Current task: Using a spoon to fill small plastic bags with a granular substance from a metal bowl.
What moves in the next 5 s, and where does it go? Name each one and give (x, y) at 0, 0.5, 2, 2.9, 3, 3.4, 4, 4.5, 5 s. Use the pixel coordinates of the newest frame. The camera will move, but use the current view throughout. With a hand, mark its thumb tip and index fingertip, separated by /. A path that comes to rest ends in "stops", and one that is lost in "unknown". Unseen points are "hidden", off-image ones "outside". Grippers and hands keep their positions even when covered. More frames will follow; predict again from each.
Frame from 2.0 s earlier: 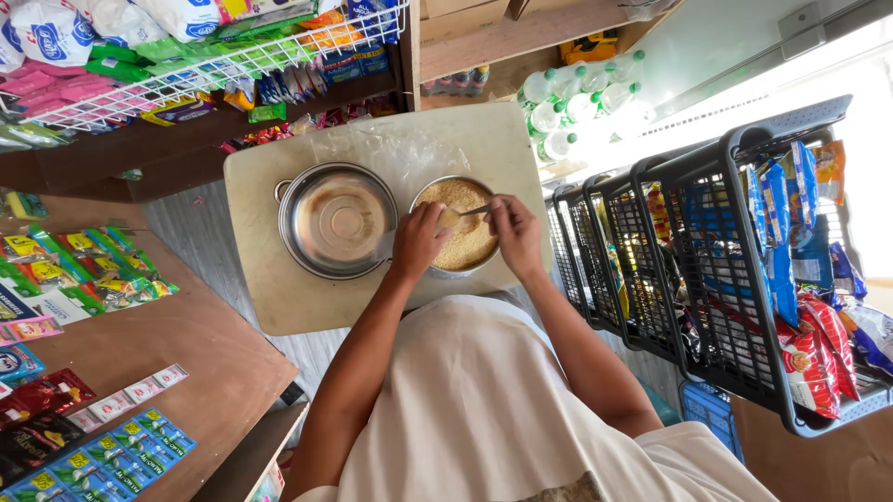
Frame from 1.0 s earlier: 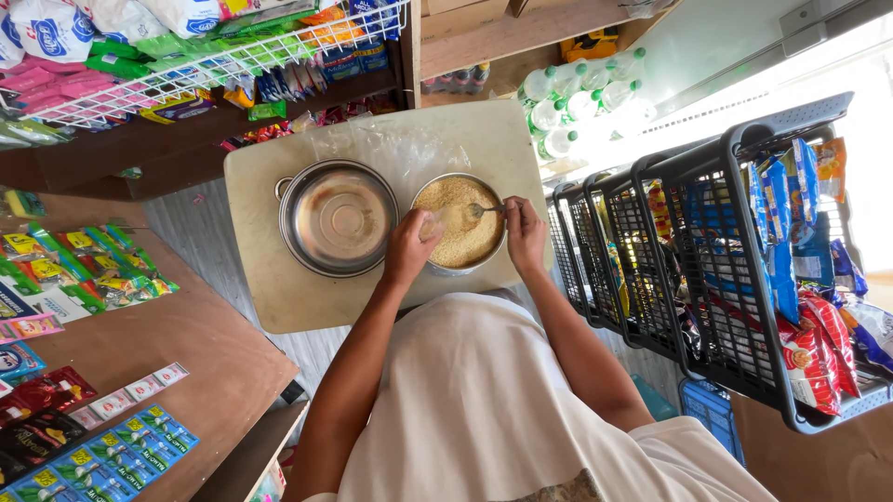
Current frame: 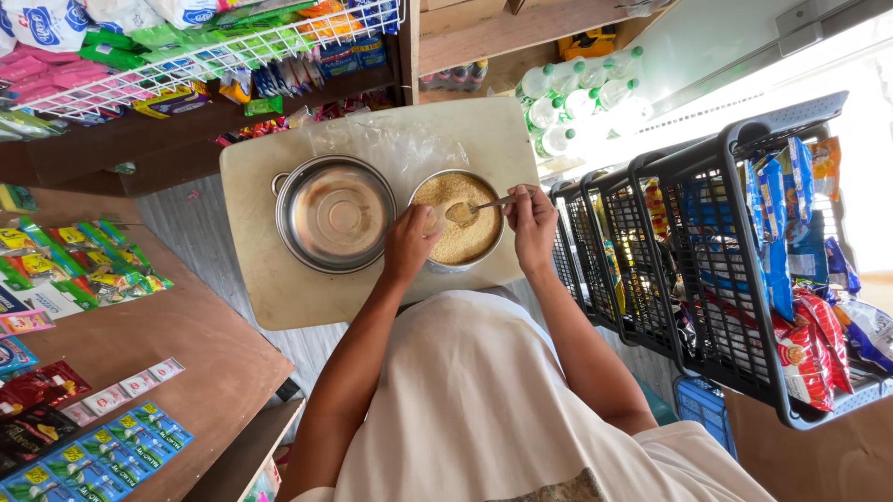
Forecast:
metal spoon: (480, 208) (483, 201) (492, 205) (460, 216) (471, 213) (491, 196) (489, 203) (476, 204) (444, 223)
right hand: (523, 188)/(510, 195) (527, 183)/(514, 189) (537, 191)/(524, 197) (481, 228)/(476, 223) (499, 216)/(492, 214) (518, 191)/(509, 192) (523, 194)/(509, 198) (516, 184)/(502, 190) (464, 231)/(457, 224)

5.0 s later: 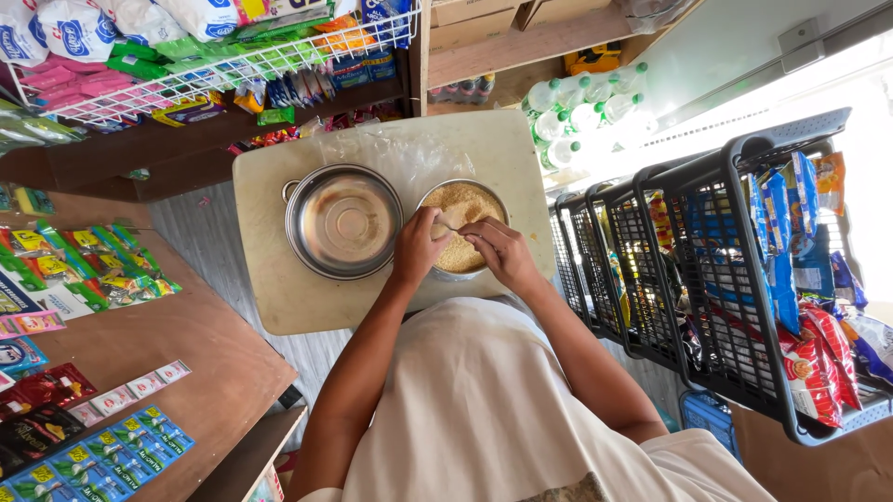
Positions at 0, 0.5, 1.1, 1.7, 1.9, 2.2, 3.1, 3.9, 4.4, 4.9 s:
metal spoon: (451, 229) (504, 210) (494, 221) (481, 214) (461, 223) (461, 224) (488, 223) (498, 211) (479, 218) (457, 227)
right hand: (471, 238)/(464, 230) (529, 200)/(521, 202) (523, 211)/(511, 216) (521, 193)/(508, 201) (485, 213)/(478, 215) (478, 236)/(474, 230) (502, 218)/(495, 220) (542, 195)/(528, 202) (516, 199)/(504, 206) (475, 240)/(470, 233)

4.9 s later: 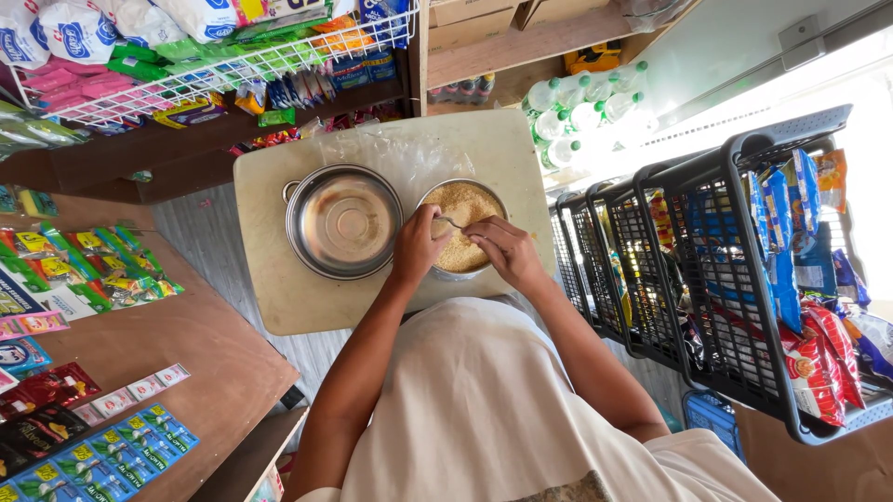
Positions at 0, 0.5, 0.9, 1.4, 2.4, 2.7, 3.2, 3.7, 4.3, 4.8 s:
metal spoon: (455, 226) (510, 210) (493, 229) (500, 216) (452, 227) (457, 226) (500, 209) (485, 224) (498, 207) (475, 215)
right hand: (473, 238)/(467, 231) (532, 200)/(525, 202) (508, 219)/(502, 224) (539, 201)/(525, 208) (471, 225)/(466, 219) (477, 238)/(471, 233) (527, 200)/(520, 202) (507, 212)/(498, 217) (544, 190)/(530, 196) (510, 192)/(499, 201)

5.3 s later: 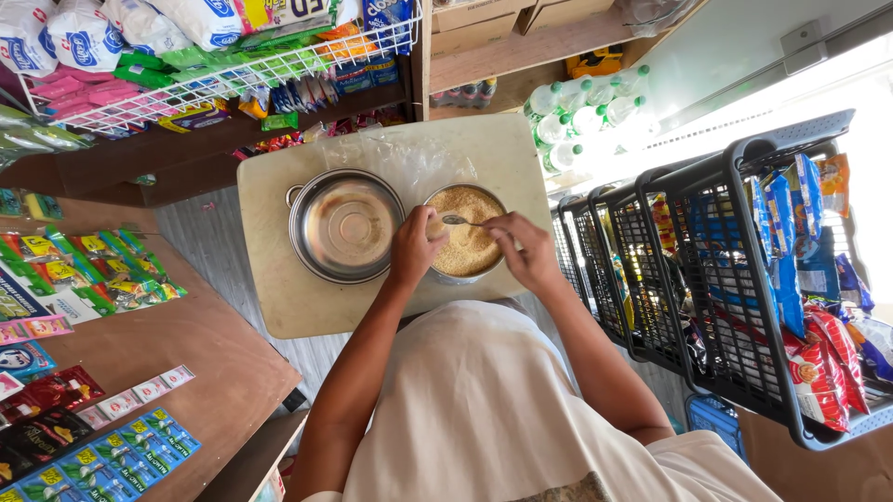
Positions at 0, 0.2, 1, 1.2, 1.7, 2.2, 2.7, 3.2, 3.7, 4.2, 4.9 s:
metal spoon: (469, 223) (502, 208) hidden hidden hidden hidden hidden hidden hidden hidden hidden
small clear plastic bag: (437, 227) (431, 222) (457, 216) (461, 205) (457, 220) (464, 223) (460, 210) (461, 220) (470, 227) (464, 251) (442, 243)
left hand: (448, 236)/(432, 214) (439, 228)/(425, 211) (479, 203)/(454, 190) (496, 205)/(461, 177) (448, 186)/(456, 178) (465, 212)/(478, 205) (467, 225)/(451, 185) (467, 262)/(461, 223) (467, 263)/(471, 249) (461, 267)/(468, 246) (427, 242)/(440, 229)
right hand: (487, 237)/(483, 229) (533, 202)/(525, 202) (449, 250)/(454, 214) (453, 247)/(451, 237) (459, 261)/(449, 239) (463, 265)/(451, 248) (470, 224)/(466, 189) (472, 209)/(457, 213) (453, 245)/(436, 225) (459, 232)/(441, 220) (454, 281)/(438, 241)

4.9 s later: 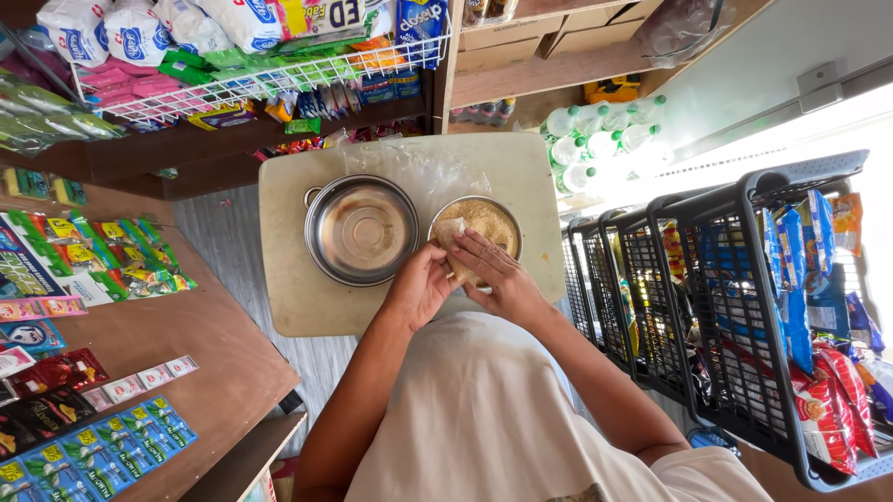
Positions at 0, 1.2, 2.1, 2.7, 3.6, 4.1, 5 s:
small clear plastic bag: (455, 251) (456, 247) (332, 231) (309, 246) (347, 273) (320, 230) (341, 213)
left hand: (439, 249)/(453, 237) (441, 245)/(444, 237) (334, 228)/(318, 217) (311, 246)/(297, 242) (346, 275)/(335, 269) (318, 228)/(315, 219) (340, 211)/(337, 204)
right hand: (464, 288)/(452, 248) (477, 249)/(470, 236) (451, 261)/(443, 253) (437, 286)/(425, 275) (442, 288)/(429, 277) (440, 294)/(432, 283) (416, 282)/(411, 270)

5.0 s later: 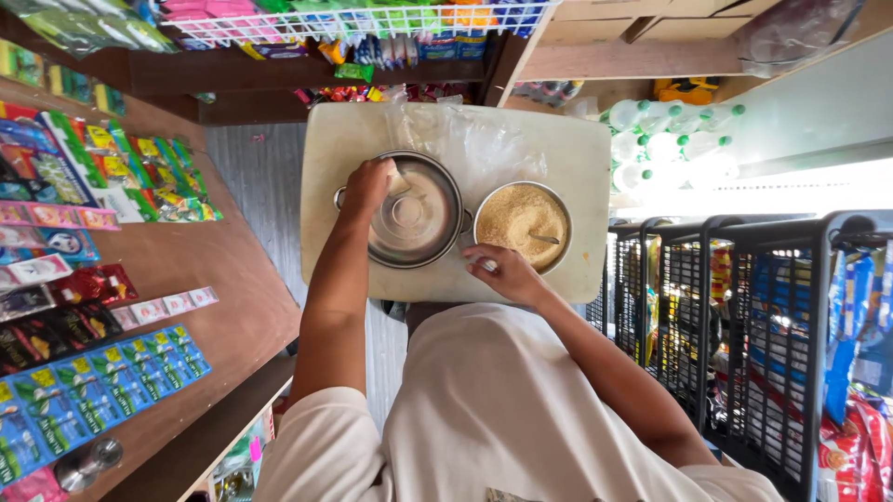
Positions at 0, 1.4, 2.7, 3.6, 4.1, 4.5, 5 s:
small clear plastic bag: (395, 179) (396, 167) (394, 163) (408, 164) stops
small clear plastic bag: hidden hidden hidden (466, 148) (523, 206) (513, 230) (499, 233)
left hand: (391, 175)/(388, 167) (388, 168)/(378, 141) (392, 173)/(379, 166) (475, 161)/(466, 141) (469, 197)/(466, 174) (474, 243)/(465, 237) (444, 249)/(438, 227)
right hand: (468, 268)/(463, 254) (483, 264)/(478, 245) (494, 262)/(488, 244) (519, 250)/(515, 234) (550, 226)/(557, 202) (557, 225)/(549, 216) (560, 224)/(549, 220)

